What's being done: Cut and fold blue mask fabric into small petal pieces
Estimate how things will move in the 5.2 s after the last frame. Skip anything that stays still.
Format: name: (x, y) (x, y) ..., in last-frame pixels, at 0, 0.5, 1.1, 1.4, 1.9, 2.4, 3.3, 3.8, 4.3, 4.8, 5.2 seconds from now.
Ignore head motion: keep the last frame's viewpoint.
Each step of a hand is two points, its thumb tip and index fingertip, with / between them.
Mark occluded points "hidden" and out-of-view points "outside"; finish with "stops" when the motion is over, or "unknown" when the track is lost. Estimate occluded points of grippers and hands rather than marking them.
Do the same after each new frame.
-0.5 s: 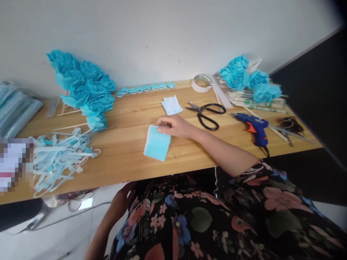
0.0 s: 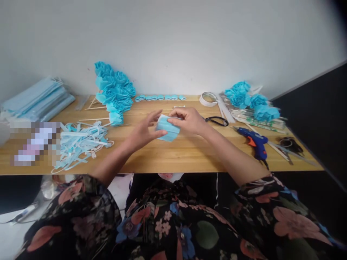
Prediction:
blue and white mask fabric piece: (168, 129) (166, 118) (165, 117) (167, 117) (165, 115) (149, 117) (160, 115) (159, 115) (165, 115) stops
thin blue mask fabric piece: hidden hidden hidden hidden hidden (187, 103) hidden hidden hidden (156, 125) (156, 125)
left hand: (167, 132)/(164, 116) (166, 112)/(162, 115) (159, 112)/(156, 117) (159, 111)/(156, 117) (158, 109)/(154, 116) (146, 103)/(146, 113) (156, 113)/(159, 108) (155, 109)/(159, 109) (161, 112)/(167, 110) (161, 112)/(165, 116) (161, 114)/(160, 119)
right hand: (168, 120)/(170, 121) (173, 107)/(173, 110) (178, 106)/(185, 117) (179, 106)/(186, 116) (179, 105)/(185, 116) (196, 92)/(199, 105) (178, 110)/(168, 104) (168, 121)/(165, 124) (172, 112)/(173, 112) (172, 112)/(174, 113) (170, 112)/(170, 105)

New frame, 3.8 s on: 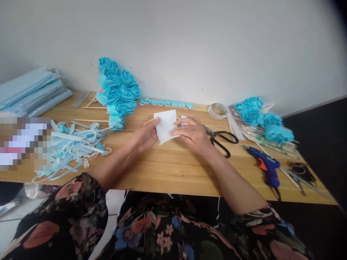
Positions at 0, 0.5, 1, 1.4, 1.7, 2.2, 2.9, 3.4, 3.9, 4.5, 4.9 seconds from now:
blue and white mask fabric piece: (165, 126) (173, 127) (174, 129) (173, 127) (175, 132) (178, 129) (174, 127) (174, 127) (172, 124) (172, 125) (174, 129)
left hand: (162, 118)/(166, 118) (170, 124)/(176, 121) (170, 124)/(172, 127) (169, 125)/(166, 130) (173, 129)/(172, 129) (172, 130)/(169, 130) (169, 128)/(166, 128) (174, 129)/(169, 127) (171, 127)/(170, 130) (173, 126)/(169, 131) (174, 128)/(170, 132)
right hand: (175, 133)/(172, 136) (181, 124)/(182, 124) (181, 124)/(182, 125) (179, 125)/(179, 115) (180, 125)/(180, 128) (172, 134)/(174, 117) (181, 128)/(181, 114) (181, 128)/(180, 114) (176, 130)/(175, 115) (173, 132)/(173, 122) (175, 128)/(181, 133)

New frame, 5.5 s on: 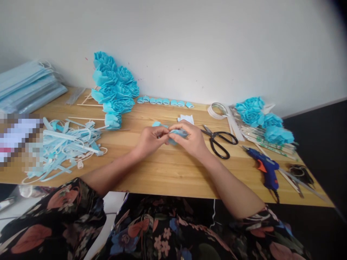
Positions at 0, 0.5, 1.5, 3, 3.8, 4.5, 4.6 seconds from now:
blue and white mask fabric piece: (176, 134) (180, 134) (171, 126) (157, 118) (168, 126) (169, 130) (171, 131)
left hand: (174, 135)/(171, 140) (174, 137)/(172, 141) (167, 125)/(164, 129) (160, 117)/(158, 117) (171, 127)/(162, 128) (173, 131)/(165, 131) (174, 132)/(166, 132)
right hand: (171, 134)/(172, 131) (182, 123)/(181, 127) (178, 130)/(177, 116) (221, 140)/(216, 134) (173, 135)/(175, 123) (173, 128)/(175, 131) (175, 128)/(176, 132)

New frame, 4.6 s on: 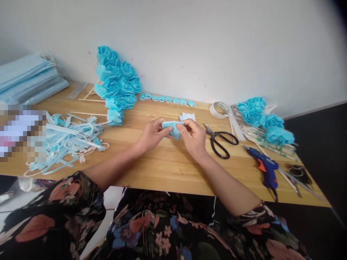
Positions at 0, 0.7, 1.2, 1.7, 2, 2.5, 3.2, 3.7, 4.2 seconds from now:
blue and white mask fabric piece: (173, 129) (172, 122) (171, 124) (177, 132) (178, 131) (176, 135) (173, 127) (170, 123) (167, 122)
left hand: (177, 129)/(169, 129) (170, 120)/(171, 124) (171, 121)/(170, 127) (177, 134)/(176, 131) (175, 131)/(173, 134) (177, 134)/(176, 130) (171, 124)/(166, 126) (173, 125)/(171, 121) (171, 122)/(168, 121)
right hand: (177, 125)/(178, 130) (175, 128)/(179, 130) (173, 129)/(176, 125) (183, 123)/(182, 126) (185, 121)/(184, 123) (179, 126)/(178, 129) (178, 129)/(178, 116) (179, 128)/(178, 116) (201, 117)/(197, 111)

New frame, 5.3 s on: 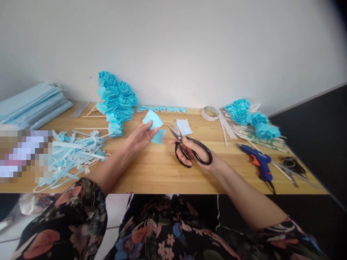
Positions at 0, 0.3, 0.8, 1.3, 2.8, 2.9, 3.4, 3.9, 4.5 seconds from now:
blue and white mask fabric piece: (153, 120) (154, 121) (156, 122) (157, 122) (155, 123) (155, 123) (159, 127) stops
black-handled scissors: (187, 147) (182, 145) (177, 140) (177, 139) (178, 137) stops
left hand: (152, 122)/(151, 120) (155, 122)/(154, 121) (159, 122)/(158, 122) (158, 122)/(157, 123) (158, 121)/(156, 121) (158, 121)/(156, 122) (163, 124)/(163, 126) stops
right hand: (183, 138)/(170, 144) (178, 137)/(166, 144) (174, 131)/(162, 139) (177, 129)/(165, 139) (179, 132)/(165, 138) (178, 132)/(165, 138) (177, 133)/(163, 138) (178, 131)/(162, 131) (178, 132)/(161, 130)

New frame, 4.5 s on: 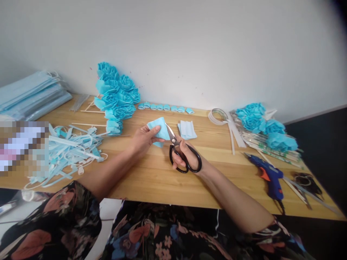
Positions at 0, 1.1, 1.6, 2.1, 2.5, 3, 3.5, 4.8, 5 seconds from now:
blue and white mask fabric piece: (159, 129) (164, 133) (163, 133) (159, 130) (165, 135) (166, 129) (170, 135) stops
black-handled scissors: (180, 149) (182, 148) (182, 148) (207, 145) (221, 142) stops
left hand: (163, 127)/(164, 128) (168, 132)/(167, 134) (167, 131)/(167, 132) (164, 128)/(162, 127) (169, 134)/(168, 133) (164, 129)/(162, 131) (167, 133)/(163, 135) (166, 127)/(162, 133) (166, 127)/(162, 132)

